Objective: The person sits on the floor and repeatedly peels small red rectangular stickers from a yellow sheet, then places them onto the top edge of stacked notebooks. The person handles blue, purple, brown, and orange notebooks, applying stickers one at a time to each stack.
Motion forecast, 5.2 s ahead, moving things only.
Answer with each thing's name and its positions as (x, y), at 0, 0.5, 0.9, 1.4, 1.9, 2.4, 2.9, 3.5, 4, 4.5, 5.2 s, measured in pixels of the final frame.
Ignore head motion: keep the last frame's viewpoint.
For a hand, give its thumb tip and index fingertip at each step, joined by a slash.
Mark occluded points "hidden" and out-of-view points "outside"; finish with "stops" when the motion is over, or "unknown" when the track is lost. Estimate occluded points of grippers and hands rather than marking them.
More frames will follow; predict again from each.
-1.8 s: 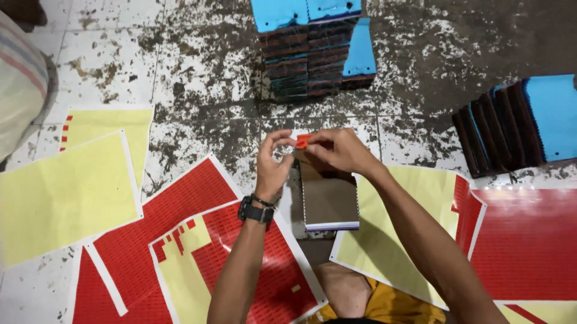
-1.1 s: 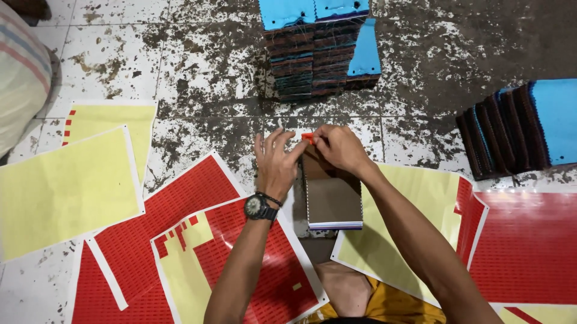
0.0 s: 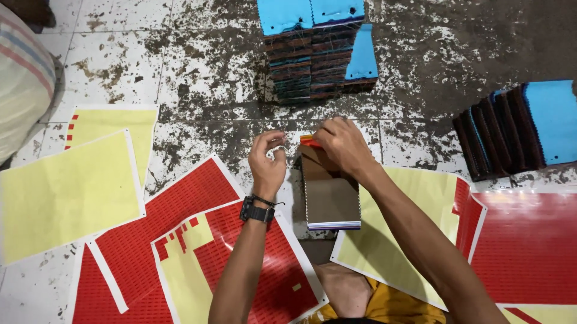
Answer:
small red sticker: hidden (303, 152) (309, 144) (306, 140) (306, 139) hidden hidden hidden hidden hidden hidden
small red sticker: hidden hidden hidden hidden hidden hidden hidden hidden hidden (284, 178) (294, 169)
small red sticker: hidden hidden hidden hidden hidden hidden hidden hidden hidden (282, 183) (294, 174)
left hand: (276, 152)/(283, 134) (290, 154)/(297, 131) (282, 151)/(295, 141) (292, 151)/(304, 145) (279, 153)/(287, 130) (287, 149)/(288, 126) (282, 151)/(294, 137) (293, 150)/(305, 148) (278, 152)/(288, 138) (281, 147)/(289, 133) (288, 123)/(301, 120)
right hand: (315, 139)/(320, 140) (311, 153)/(308, 149) (316, 146)/(315, 145) (316, 149)/(314, 144) (313, 138)/(321, 143) (313, 154)/(310, 148) (313, 146)/(311, 145) (318, 149)/(313, 143) (321, 140)/(324, 139) (323, 150)/(327, 151) (308, 159)/(305, 158)

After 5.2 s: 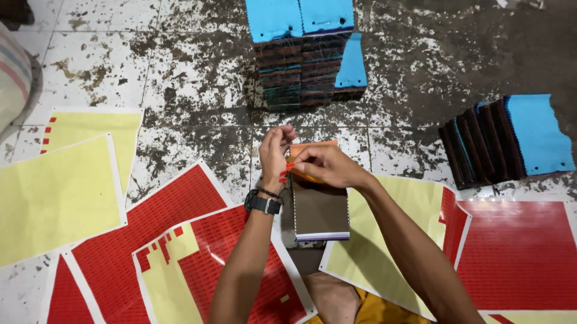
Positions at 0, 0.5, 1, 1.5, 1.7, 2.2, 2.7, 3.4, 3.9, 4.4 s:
small red sticker: (289, 167) (299, 147) (296, 148) (295, 147) (297, 146) hidden hidden hidden hidden hidden
small red sticker: (283, 175) (261, 175) hidden hidden hidden (267, 180) (263, 173) (294, 168) (301, 150) (296, 149)
small red sticker: (282, 180) (263, 181) hidden hidden hidden (266, 185) (266, 180) hidden hidden hidden
left hand: (277, 128)/(290, 125) (256, 136)/(263, 129) (274, 155)/(285, 150) (277, 156)/(291, 153) (279, 157)/(290, 150) (266, 144)/(270, 134) (259, 126)/(284, 125) (284, 129)/(288, 130) (243, 142)/(246, 135) (268, 156)/(280, 150)
right hand: (297, 166)/(294, 164) (304, 153)/(302, 152) (302, 152)/(299, 150) (305, 155)/(306, 147) (309, 149)/(312, 145) (316, 162)/(317, 160) (302, 166)/(299, 165) (303, 169)/(300, 167) (309, 153)/(307, 153) (303, 153)/(303, 153)

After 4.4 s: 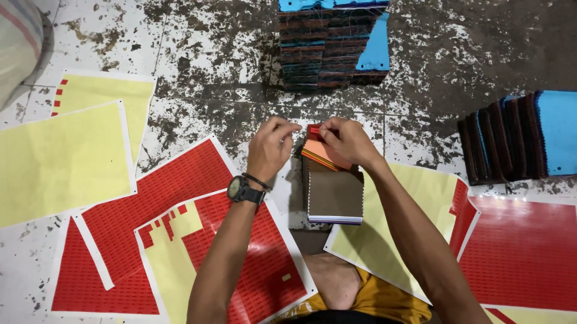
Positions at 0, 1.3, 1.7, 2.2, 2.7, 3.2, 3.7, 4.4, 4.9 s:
small red sticker: hidden (293, 155) (306, 149) (315, 130) (315, 128) hidden hidden hidden hidden
left hand: (286, 135)/(298, 130) (292, 107)/(306, 105) (285, 102)/(301, 101) (290, 130)/(299, 129) (296, 134)/(310, 132) (288, 140)/(300, 126) (301, 122)/(305, 140) (308, 140)/(314, 137) (309, 141)/(314, 136)
right hand: (321, 135)/(320, 135) (313, 151)/(309, 144) (313, 150)/(309, 149) (322, 133)/(321, 132) (323, 134)/(324, 125) (330, 139)/(336, 142) (324, 150)/(319, 125) (332, 212)/(327, 203) (341, 214)/(328, 203)

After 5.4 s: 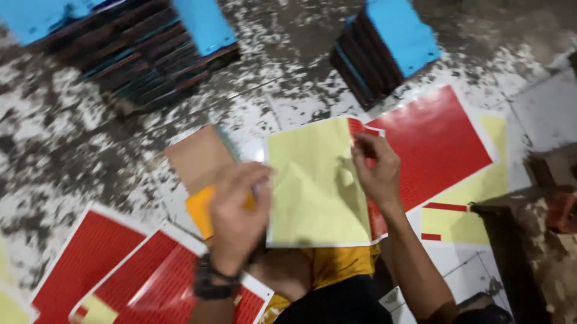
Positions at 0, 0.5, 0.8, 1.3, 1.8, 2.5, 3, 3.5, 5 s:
yellow sheet with red stickers: (323, 184) (335, 187) (336, 185) (335, 185) (335, 183) (337, 183) (337, 184) (338, 186) (342, 189)
small red sticker: hidden hidden (356, 155) (342, 157) (342, 142) (337, 137) (327, 131) (322, 128) (302, 129)
small red sticker: hidden hidden hidden hidden (352, 155) (349, 152) (338, 141) (331, 133) (308, 131)
left hand: (265, 181)/(270, 171) (349, 184)/(344, 164) (356, 162)/(351, 155) (343, 158)/(341, 157) (351, 157)/(339, 146) (350, 153)/(333, 140) (344, 157)/(324, 135) (343, 151)/(317, 131) (307, 140)/(300, 132)
right hand: (352, 153)/(353, 138) (353, 154)/(359, 155) (363, 160)/(360, 155) (353, 153)/(358, 153) (354, 169)/(355, 155) (355, 161)/(354, 151) (349, 150)/(355, 148) (349, 146)/(356, 143) (336, 160)/(341, 159)

